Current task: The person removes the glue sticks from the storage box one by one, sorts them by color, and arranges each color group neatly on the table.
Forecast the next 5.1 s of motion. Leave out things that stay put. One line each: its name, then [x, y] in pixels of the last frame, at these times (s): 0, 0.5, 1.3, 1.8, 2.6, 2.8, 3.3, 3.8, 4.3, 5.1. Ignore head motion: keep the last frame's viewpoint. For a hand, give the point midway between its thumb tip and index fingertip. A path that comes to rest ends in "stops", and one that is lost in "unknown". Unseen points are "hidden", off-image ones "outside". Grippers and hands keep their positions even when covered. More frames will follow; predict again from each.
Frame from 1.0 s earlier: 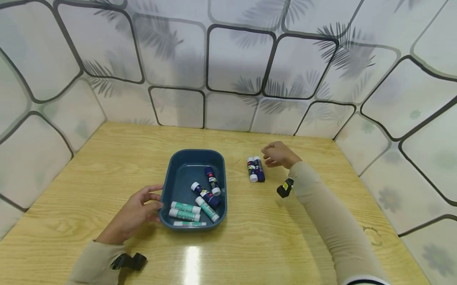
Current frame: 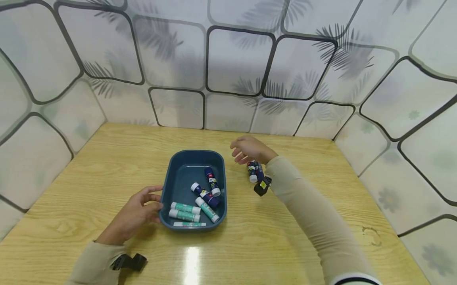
dark blue glue stick with white end: [204, 195] [204, 195] [204, 195] [204, 196] [194, 187] [194, 187] [195, 182] [191, 169] [183, 185] [180, 185]
right hand: [231, 146] [210, 156] [193, 184] [193, 188] [187, 181] [188, 185] [190, 180] [190, 164] [188, 169] [184, 175]

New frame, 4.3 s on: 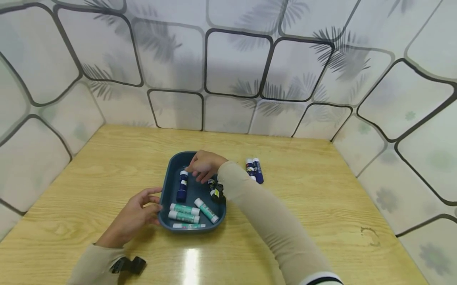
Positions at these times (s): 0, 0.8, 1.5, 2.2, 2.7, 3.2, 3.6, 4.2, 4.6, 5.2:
dark blue glue stick with white end: [182, 186] [179, 187] [183, 186] [185, 180] [191, 171] [197, 165] [206, 162] [225, 161] [243, 163] [260, 165]
right hand: [187, 170] [183, 176] [182, 178] [185, 171] [190, 169] [196, 158] [205, 153] [224, 152] [242, 154] [260, 155]

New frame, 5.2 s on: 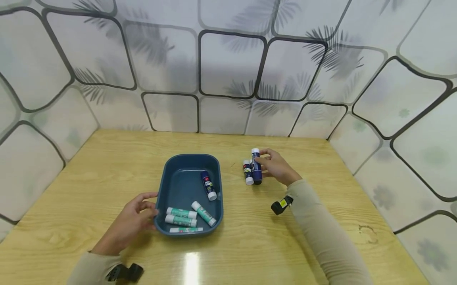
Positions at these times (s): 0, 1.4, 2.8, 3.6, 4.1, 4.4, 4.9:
right hand: [256, 155] [265, 161] stops

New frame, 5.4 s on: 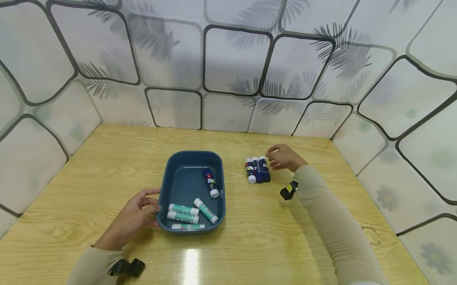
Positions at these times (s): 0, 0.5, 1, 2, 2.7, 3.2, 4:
dark blue glue stick with colorful label: [211, 182] [211, 182] [211, 182] [211, 182] [200, 186] [199, 186] [197, 188]
right hand: [266, 153] [256, 147] [240, 147] [202, 152] [191, 156] [188, 161] [191, 177]

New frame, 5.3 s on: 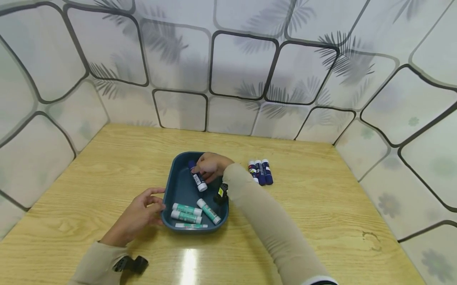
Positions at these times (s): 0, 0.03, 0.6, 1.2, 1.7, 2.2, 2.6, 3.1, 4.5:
dark blue glue stick with colorful label: [198, 177] [198, 176] [205, 167] [227, 160] [252, 160] [269, 162] [275, 164] [277, 170] [277, 172]
right hand: [195, 171] [195, 170] [202, 160] [224, 153] [249, 152] [266, 155] [272, 158] [275, 162] [273, 166]

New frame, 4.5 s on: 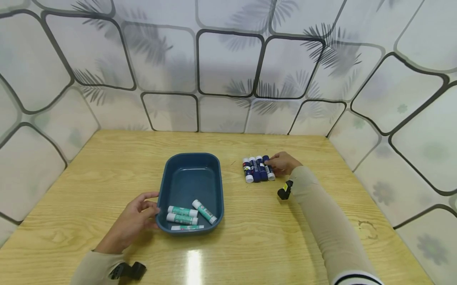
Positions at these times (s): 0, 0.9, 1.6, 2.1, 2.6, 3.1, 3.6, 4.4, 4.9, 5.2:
right hand: [266, 162] [267, 162] [265, 148] [247, 148] [228, 150] [203, 158] [188, 167] [175, 197] [174, 206] [179, 197]

